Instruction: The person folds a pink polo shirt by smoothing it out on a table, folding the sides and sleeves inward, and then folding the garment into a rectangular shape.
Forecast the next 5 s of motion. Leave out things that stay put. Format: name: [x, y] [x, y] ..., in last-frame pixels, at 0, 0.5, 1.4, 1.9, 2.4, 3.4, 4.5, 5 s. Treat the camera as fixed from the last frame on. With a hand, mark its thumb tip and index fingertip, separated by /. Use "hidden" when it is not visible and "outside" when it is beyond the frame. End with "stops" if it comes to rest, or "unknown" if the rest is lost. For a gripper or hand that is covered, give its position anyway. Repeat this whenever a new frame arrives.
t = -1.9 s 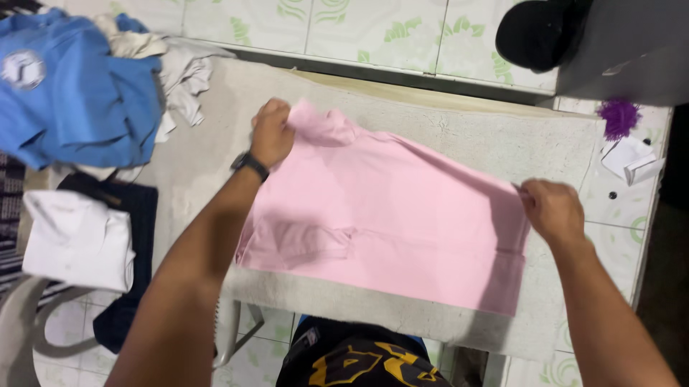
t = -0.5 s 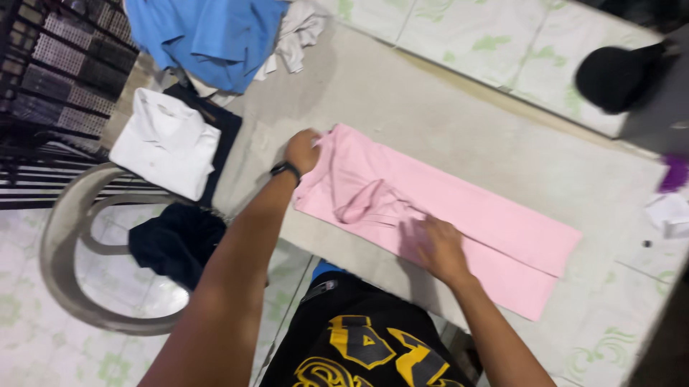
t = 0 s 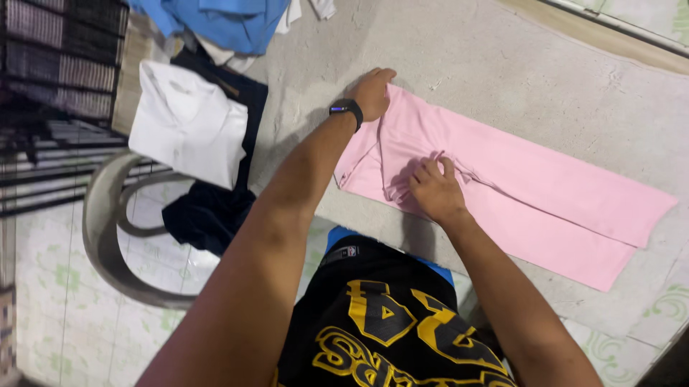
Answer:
pink polo shirt: [495, 191] [498, 188] [500, 188] [499, 188] [510, 195] [518, 192] [519, 197] [491, 198]
left hand: [381, 92]/[392, 75] [382, 88]/[391, 87] [383, 86]/[398, 79] [383, 89]/[388, 96] [433, 138]/[440, 107] [433, 147]/[417, 111] [441, 144]/[422, 104] [446, 148]/[452, 120]
right hand: [420, 186]/[416, 174] [444, 186]/[450, 173] [417, 205]/[413, 193] [419, 206]/[418, 193] [409, 208]/[428, 179] [457, 115]/[461, 113] [441, 158]/[456, 128] [587, 252]/[606, 258]

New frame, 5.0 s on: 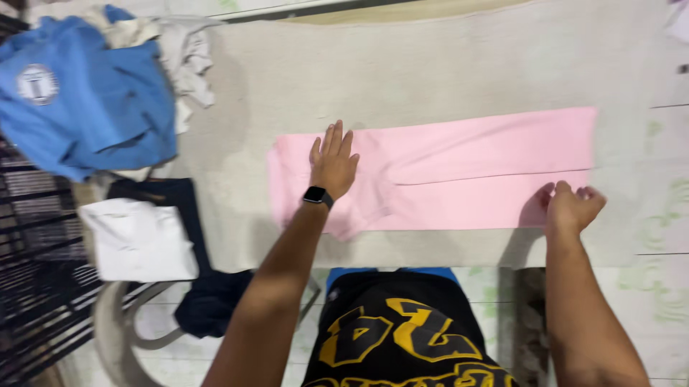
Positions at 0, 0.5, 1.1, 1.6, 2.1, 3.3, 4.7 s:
pink polo shirt: [431, 177] [400, 179] [396, 179] [399, 178] [396, 176] [399, 179] [388, 168]
left hand: [356, 157]/[348, 131] [369, 164]/[371, 136] [401, 163]/[394, 127] [442, 174]/[428, 129] [430, 185]/[435, 147] [370, 241]/[370, 227] [324, 208]/[323, 203]
right hand: [555, 184]/[579, 181] [546, 164]/[559, 165] [523, 163]/[531, 149] [479, 153]/[497, 120] [494, 164]/[525, 119] [466, 250]/[459, 216] [397, 252]/[400, 224]

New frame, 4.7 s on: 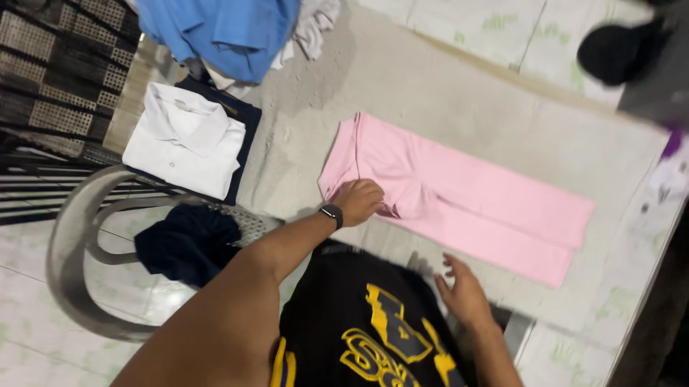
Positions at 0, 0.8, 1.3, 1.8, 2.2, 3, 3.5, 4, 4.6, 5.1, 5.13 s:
pink polo shirt: [452, 201] [461, 221] [467, 218] [468, 216] [472, 221] [470, 225] [469, 226] [469, 227] [468, 224] [463, 222] [462, 227]
left hand: [382, 207]/[382, 203] [388, 165]/[384, 164] [377, 173]/[384, 164] [389, 185]/[387, 158] [393, 187]/[390, 158] [410, 194]/[398, 161] [416, 185]/[408, 155] [417, 191]/[413, 159] [393, 175]/[377, 141] [398, 175]/[388, 144] [404, 180]/[397, 150]
right hand: [437, 275]/[448, 252] [427, 196]/[430, 193] [436, 190]/[444, 179] [422, 197]/[432, 181] [427, 196]/[441, 179] [441, 203]/[442, 187] [445, 201]/[469, 179] [440, 202]/[461, 178] [437, 213]/[459, 183] [473, 222]/[505, 199] [471, 224]/[502, 199]

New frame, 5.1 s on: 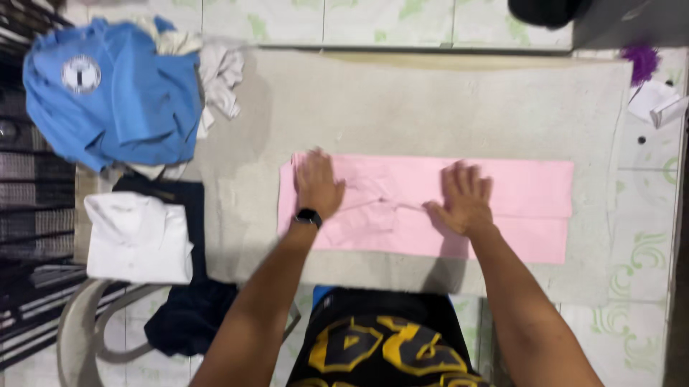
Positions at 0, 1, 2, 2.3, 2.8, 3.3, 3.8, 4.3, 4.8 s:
pink polo shirt: [423, 206] [376, 204] [378, 210] [364, 206] [345, 202] [349, 201] [353, 200] [358, 202] [360, 202]
left hand: [347, 184]/[329, 157] [466, 220]/[474, 181] [484, 180]/[485, 182] [465, 175]/[464, 165] [440, 164]/[444, 160] [461, 181]/[460, 160] [479, 165]/[479, 162] [489, 160]/[483, 159] [479, 203]/[482, 173]
right hand: [427, 202]/[451, 166] [482, 225]/[517, 199] [498, 261]/[501, 253] [473, 266]/[478, 251] [436, 264]/[434, 255] [448, 266]/[447, 253] [464, 263]/[464, 257] [464, 267]/[466, 255] [434, 263]/[461, 227]

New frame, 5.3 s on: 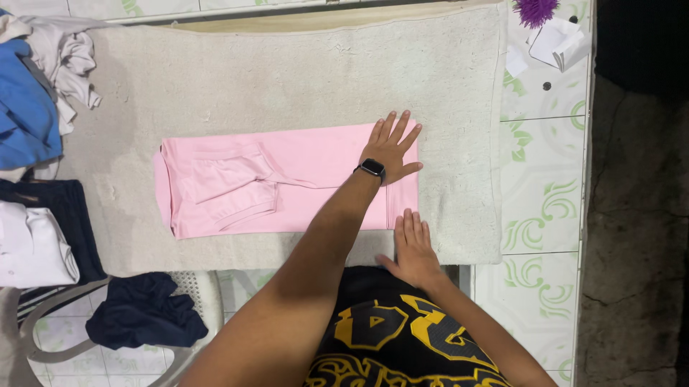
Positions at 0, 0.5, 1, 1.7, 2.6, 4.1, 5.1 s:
pink polo shirt: [289, 181] [295, 176] [289, 173] [281, 172] [268, 173] [273, 183] [272, 184]
left hand: [423, 163]/[421, 124] [418, 245]/[412, 206] [412, 250]/[412, 208] [414, 228]/[409, 224] [323, 211]/[326, 205] [279, 158]/[270, 140] [287, 133]/[286, 133]
right hand: [379, 254]/[403, 214] [411, 191]/[415, 162] [401, 163]/[399, 131] [416, 125]/[404, 127] [331, 98]/[324, 91] [332, 117]/[337, 103] [340, 122]/[344, 123]

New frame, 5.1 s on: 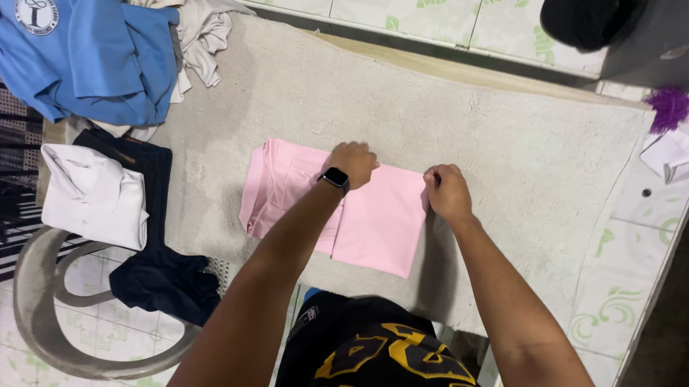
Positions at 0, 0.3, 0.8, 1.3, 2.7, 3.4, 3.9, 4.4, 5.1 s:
pink polo shirt: [339, 206] [345, 206] [349, 212] [350, 217] [350, 211] [353, 210] [355, 215] [352, 198] [352, 198]
left hand: [371, 165]/[367, 163] [373, 162]/[368, 153] [357, 249]/[349, 238] [352, 244]/[355, 239] [392, 215]/[395, 191] [394, 214]/[399, 185] [397, 238]/[398, 200] [366, 260]/[379, 234] [352, 251]/[363, 230]
right hand: [428, 175]/[429, 176] [423, 200]/[433, 187] [414, 264]/[421, 257] [416, 270]/[419, 265] [394, 213]/[411, 186] [403, 217]/[422, 189] [392, 263]/[422, 238] [401, 274]/[417, 242] [422, 244]/[450, 226]

